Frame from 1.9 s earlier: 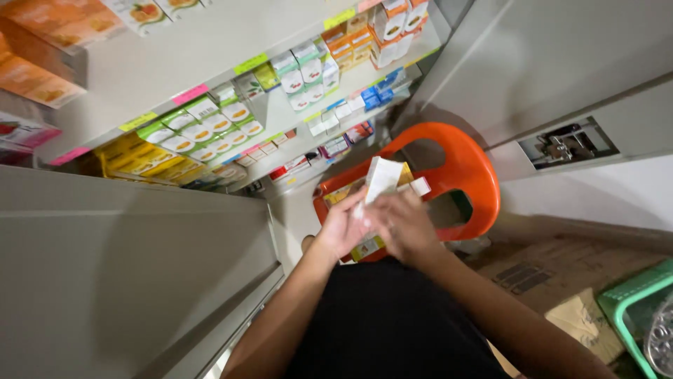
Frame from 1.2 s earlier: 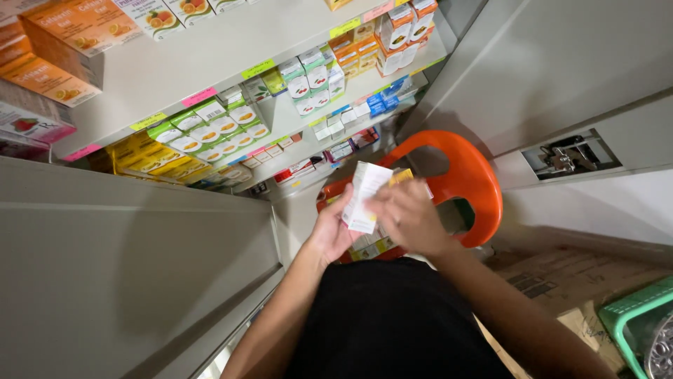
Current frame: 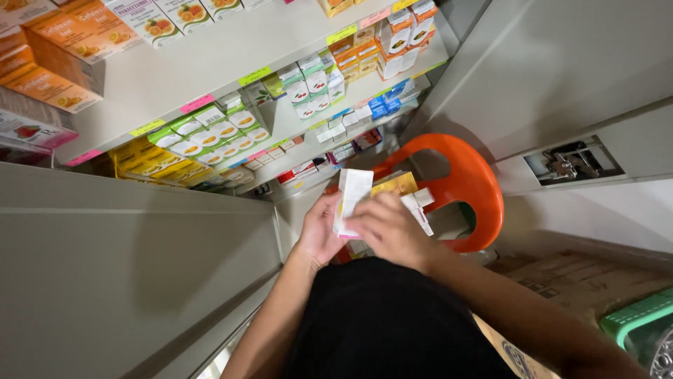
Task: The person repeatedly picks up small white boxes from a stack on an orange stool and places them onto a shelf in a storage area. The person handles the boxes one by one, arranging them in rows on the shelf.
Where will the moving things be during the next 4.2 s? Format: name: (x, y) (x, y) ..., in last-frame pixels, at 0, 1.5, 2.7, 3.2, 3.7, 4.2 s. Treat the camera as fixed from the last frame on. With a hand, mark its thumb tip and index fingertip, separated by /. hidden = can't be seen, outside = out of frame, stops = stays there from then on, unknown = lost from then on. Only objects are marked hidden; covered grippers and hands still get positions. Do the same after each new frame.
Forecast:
small white medicine box with pink and yellow print: (352, 201) (361, 212) (338, 230) (333, 184) hidden outside
small crumpled white wipe: (344, 225) (368, 192) (403, 222) hidden hidden hidden
left hand: (341, 196)/(360, 198) (363, 235)/(356, 196) (326, 213)/(328, 208) (348, 204)/(333, 149) unknown
right hand: (358, 219)/(350, 220) (370, 198)/(371, 192) (407, 213)/(410, 212) (368, 204)/(346, 166) unknown

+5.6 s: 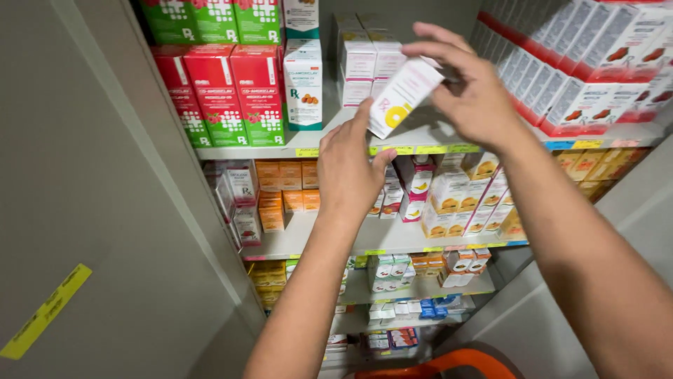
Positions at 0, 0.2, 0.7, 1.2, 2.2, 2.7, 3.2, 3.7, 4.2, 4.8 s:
small white medicine box with pink and yellow print: (405, 96) (381, 90) (366, 78) (362, 76) (359, 75) (397, 96) (432, 112) outside outside outside
left hand: (394, 156)/(367, 99) (390, 151)/(348, 94) (389, 155)/(338, 103) (393, 156)/(342, 104) (394, 156)/(345, 104) (392, 151)/(342, 99) (388, 147)/(358, 104) (387, 145)/(358, 112) stops
right hand: (430, 95)/(407, 52) (392, 86)/(411, 26) (361, 101)/(385, 48) (355, 105)/(373, 69) (373, 104)/(375, 36) (401, 123)/(431, 60) (430, 115)/(461, 80) outside outside outside

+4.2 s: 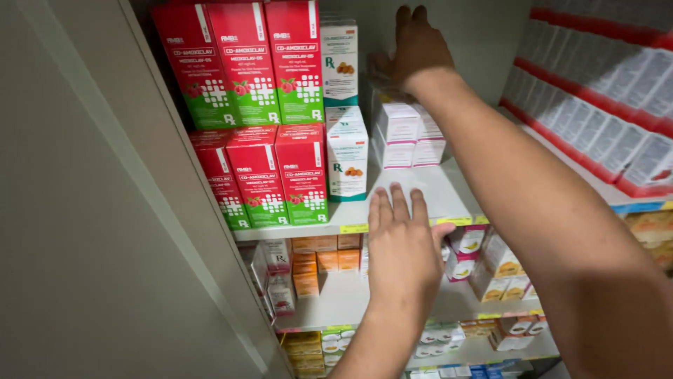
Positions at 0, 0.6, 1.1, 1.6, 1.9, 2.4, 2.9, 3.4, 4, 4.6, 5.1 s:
left hand: (450, 223)/(415, 190) (453, 223)/(415, 191) (425, 235)/(408, 198) outside outside outside outside outside outside outside outside
right hand: (375, 61)/(400, 29) (362, 75)/(384, 54) (510, 150)/(539, 121) outside outside outside outside outside outside outside outside

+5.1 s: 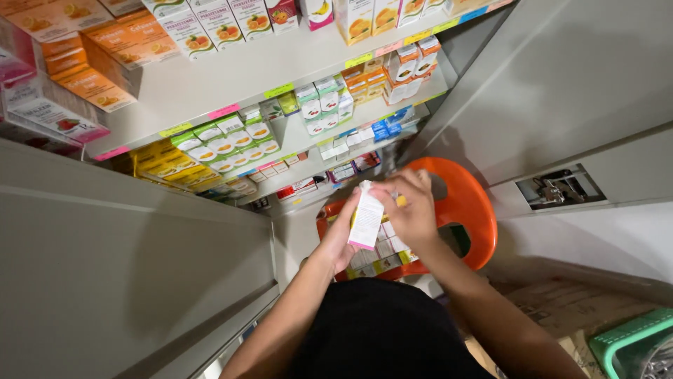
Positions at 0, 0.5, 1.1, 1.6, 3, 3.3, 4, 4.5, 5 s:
small white medicine box with pink and yellow print: (367, 218) (359, 205) (360, 210) (361, 209) (353, 216) (350, 207) (348, 211) (342, 207) (340, 215)
small crumpled white wipe: (366, 186) (384, 192) (349, 236) (349, 235) (349, 226) (343, 242) (338, 238) (335, 235) (368, 205)
left hand: (362, 189)/(378, 210) (353, 183)/(373, 200) (348, 183)/(373, 199) (345, 183)/(359, 193) (338, 191)/(364, 200) (337, 185)/(360, 189) (365, 234)/(355, 193) (320, 178)/(345, 194) (316, 194)/(331, 203)
right hand: (373, 197)/(370, 194) (386, 193)/(386, 190) (365, 228)/(354, 233) (367, 229)/(357, 232) (361, 227)/(347, 227) (362, 230)/(351, 233) (361, 211)/(357, 208) (354, 227)/(345, 231) (380, 202)/(373, 206)

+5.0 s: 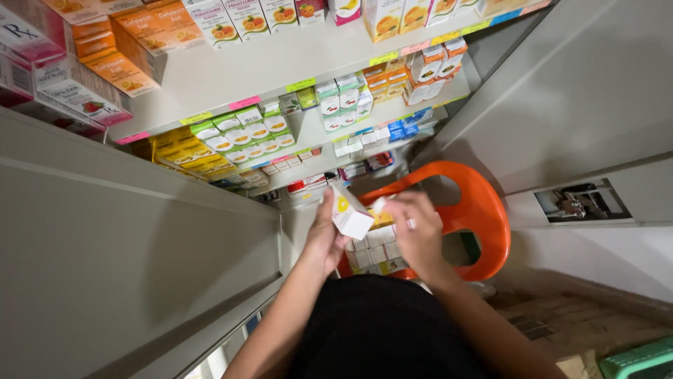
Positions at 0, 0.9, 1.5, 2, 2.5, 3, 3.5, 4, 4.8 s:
small white medicine box with pink and yellow print: (350, 213) hidden hidden hidden (267, 128) (262, 90) (270, 80) hidden outside
small crumpled white wipe: (380, 204) (413, 247) (415, 241) hidden hidden hidden hidden hidden hidden
right hand: (392, 203)/(385, 206) (416, 245)/(421, 242) (423, 239)/(425, 236) (405, 214)/(404, 211) (398, 143)/(404, 103) (327, 159)/(290, 27) (373, 125)/(268, 40) unknown

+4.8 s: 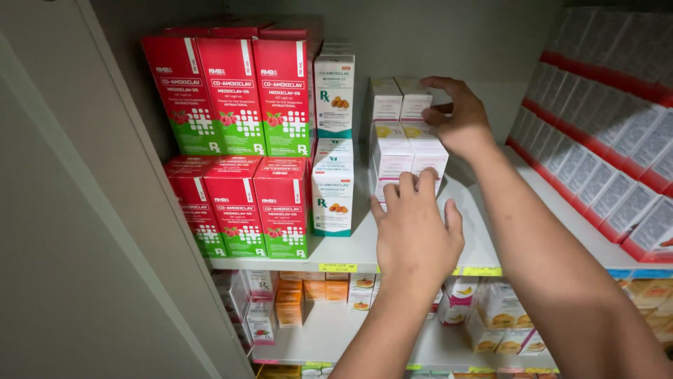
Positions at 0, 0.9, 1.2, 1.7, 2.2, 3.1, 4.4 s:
left hand: (451, 207)/(434, 180) (506, 266)/(509, 278) outside outside outside outside outside
right hand: (428, 112)/(424, 80) outside outside outside outside outside outside

